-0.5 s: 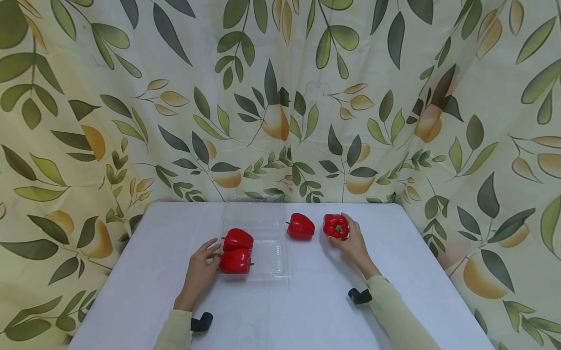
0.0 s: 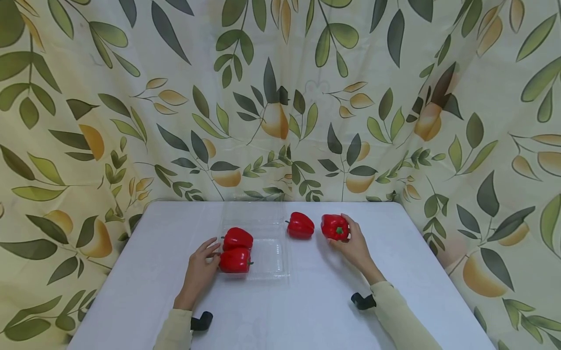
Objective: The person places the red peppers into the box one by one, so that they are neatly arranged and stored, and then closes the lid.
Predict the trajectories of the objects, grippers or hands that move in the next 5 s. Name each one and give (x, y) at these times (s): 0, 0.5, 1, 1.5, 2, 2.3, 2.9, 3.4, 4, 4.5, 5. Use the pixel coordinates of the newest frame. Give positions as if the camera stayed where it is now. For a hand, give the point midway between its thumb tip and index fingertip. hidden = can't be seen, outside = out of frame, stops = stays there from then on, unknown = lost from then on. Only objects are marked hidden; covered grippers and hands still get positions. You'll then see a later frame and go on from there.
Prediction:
red bell pepper: (335, 227) (333, 230) (329, 230) (326, 229) (321, 226) (317, 225) (310, 223) (304, 223) (294, 224) (288, 226) (281, 227)
right hand: (345, 227) (343, 231) (340, 230) (335, 230) (328, 226) (326, 225) (321, 224) (315, 225) (307, 224) (302, 225) (294, 226)

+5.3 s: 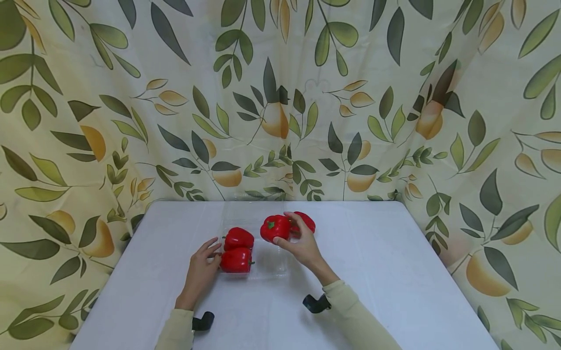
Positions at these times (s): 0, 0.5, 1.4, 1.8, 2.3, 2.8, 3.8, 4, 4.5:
red bell pepper: (276, 228) (272, 231) (270, 235) stops
right hand: (289, 227) (282, 229) (276, 233) (275, 234) (273, 237) (274, 235) (274, 228) (273, 228) (279, 223)

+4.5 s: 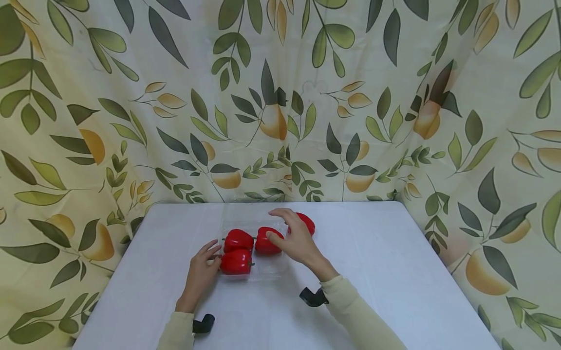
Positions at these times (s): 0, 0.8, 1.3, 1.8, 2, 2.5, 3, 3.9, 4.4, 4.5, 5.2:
right hand: (278, 224) (295, 220) (310, 216) (321, 216) (322, 216) (320, 217) (315, 216) (307, 217) (303, 222) (303, 222) (308, 224)

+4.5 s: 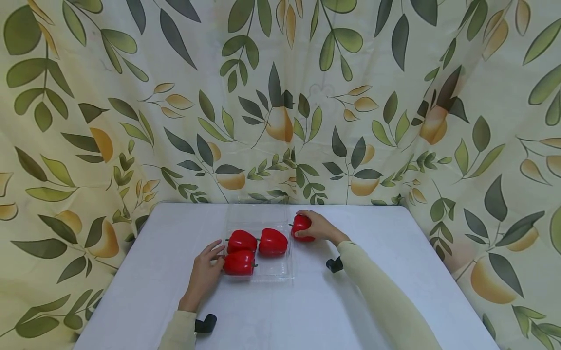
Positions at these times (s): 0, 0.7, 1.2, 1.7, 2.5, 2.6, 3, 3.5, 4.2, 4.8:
red bell pepper: (303, 228) (307, 231) (312, 233) (314, 234) (316, 240) (316, 240) (318, 242) (318, 241) (312, 240) (306, 240)
right hand: (307, 224) (312, 226) (319, 227) (323, 228) (325, 235) (324, 236) (326, 240) (325, 239) (323, 239) (316, 238)

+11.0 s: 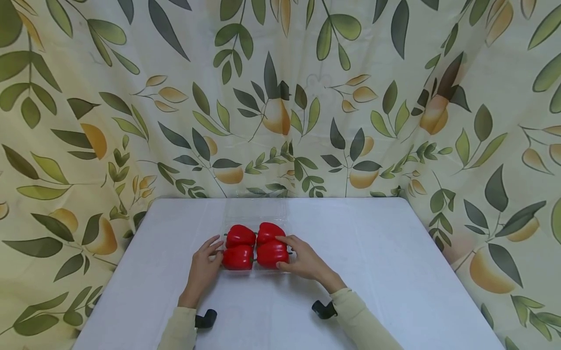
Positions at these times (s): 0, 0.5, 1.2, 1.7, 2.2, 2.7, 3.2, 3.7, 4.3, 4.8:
right hand: (286, 252) (285, 253) (287, 252) (296, 244) (300, 224) (303, 212) (302, 208) (302, 205) (299, 208) (297, 208)

